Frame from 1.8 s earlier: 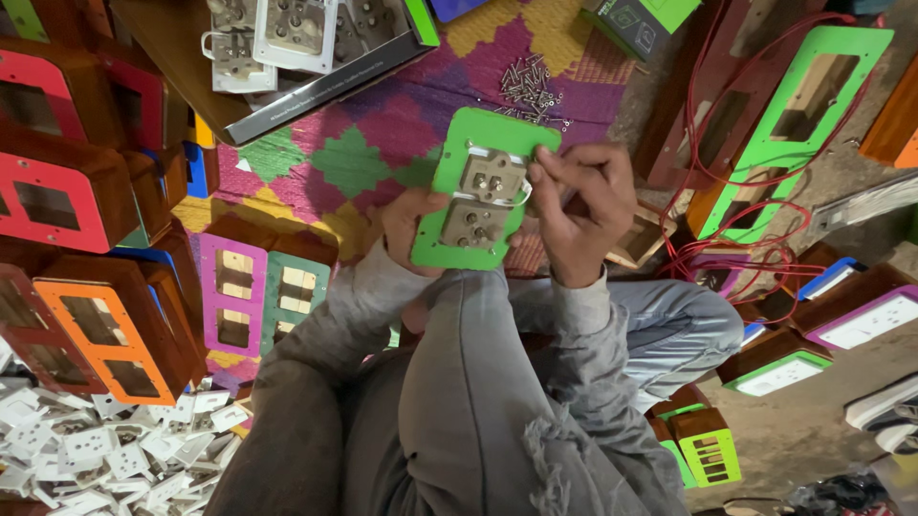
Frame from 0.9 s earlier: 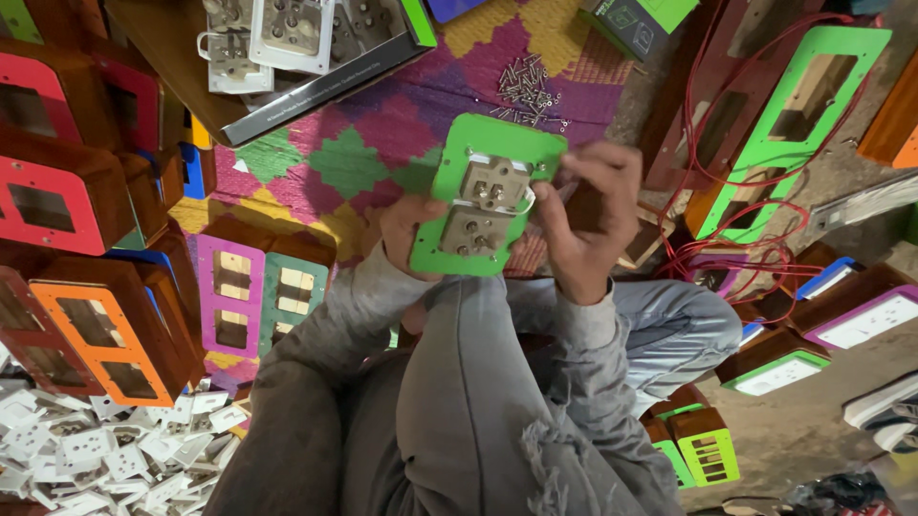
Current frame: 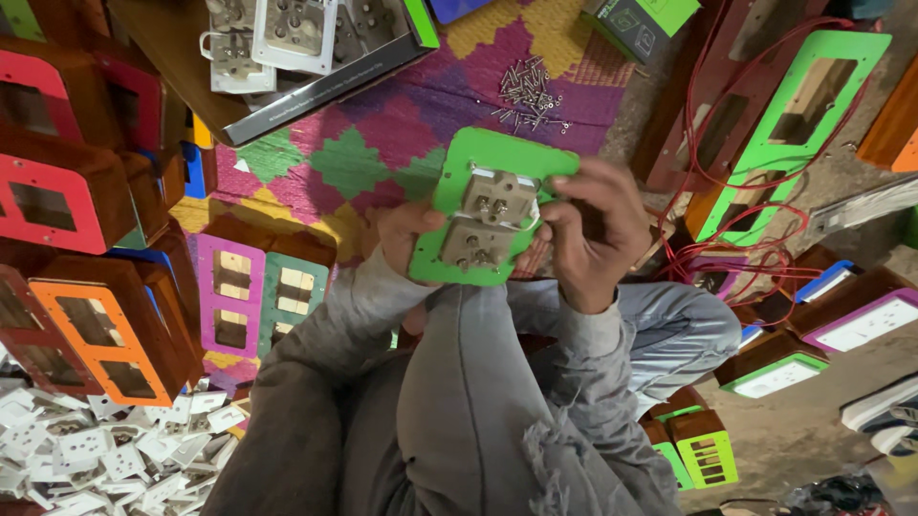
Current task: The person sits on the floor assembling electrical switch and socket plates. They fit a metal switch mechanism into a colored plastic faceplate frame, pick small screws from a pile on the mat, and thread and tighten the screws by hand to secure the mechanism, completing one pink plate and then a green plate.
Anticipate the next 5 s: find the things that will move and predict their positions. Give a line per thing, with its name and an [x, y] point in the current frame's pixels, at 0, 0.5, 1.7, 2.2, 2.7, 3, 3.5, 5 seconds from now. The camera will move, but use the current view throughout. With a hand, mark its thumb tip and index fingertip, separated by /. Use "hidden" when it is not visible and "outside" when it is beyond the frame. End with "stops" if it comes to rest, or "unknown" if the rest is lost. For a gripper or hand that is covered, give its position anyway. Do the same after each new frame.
green faceplate with white switch and socket: [492, 208] [494, 204] [437, 145] [432, 136] [431, 134] [428, 134] [433, 139] [434, 130]
left hand: [433, 212]/[499, 199] [437, 209]/[493, 185] [461, 158]/[456, 121] [458, 143]/[450, 110] [457, 152]/[448, 122] [457, 151]/[446, 125] [464, 157]/[455, 132] [460, 138]/[454, 109]
right hand: [555, 191]/[561, 183] [558, 191]/[566, 184] [553, 147]/[558, 132] [543, 113]/[546, 96] [530, 176]/[537, 167] [499, 190]/[503, 179] [489, 192]/[493, 180] [507, 174]/[509, 159]

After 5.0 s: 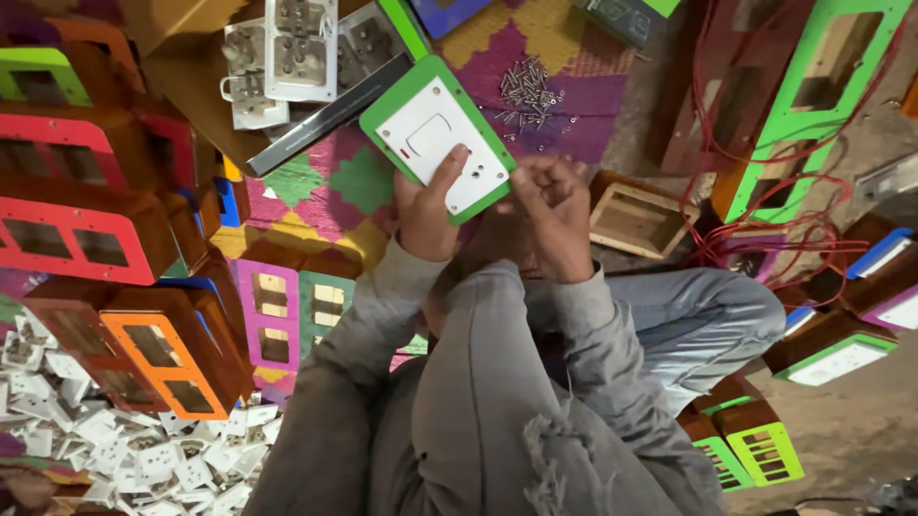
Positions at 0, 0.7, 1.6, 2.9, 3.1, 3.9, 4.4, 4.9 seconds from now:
green faceplate with white switch and socket: [438, 140] [498, 206] [460, 178] [489, 190] [495, 194] [498, 197] [502, 199] [507, 200]
left hand: [462, 146]/[456, 118] [509, 253]/[547, 175] [433, 141]/[493, 123] [454, 150]/[514, 147] [463, 152]/[524, 155] [464, 157]/[516, 165] [467, 158]/[513, 166] [479, 151]/[522, 158]
right hand: [515, 174]/[516, 160] [565, 180]/[558, 172] [562, 99]/[582, 99] [558, 170]/[569, 151] [542, 172]/[549, 155] [542, 174]/[546, 155] [546, 177]/[554, 160] [555, 177]/[560, 161]

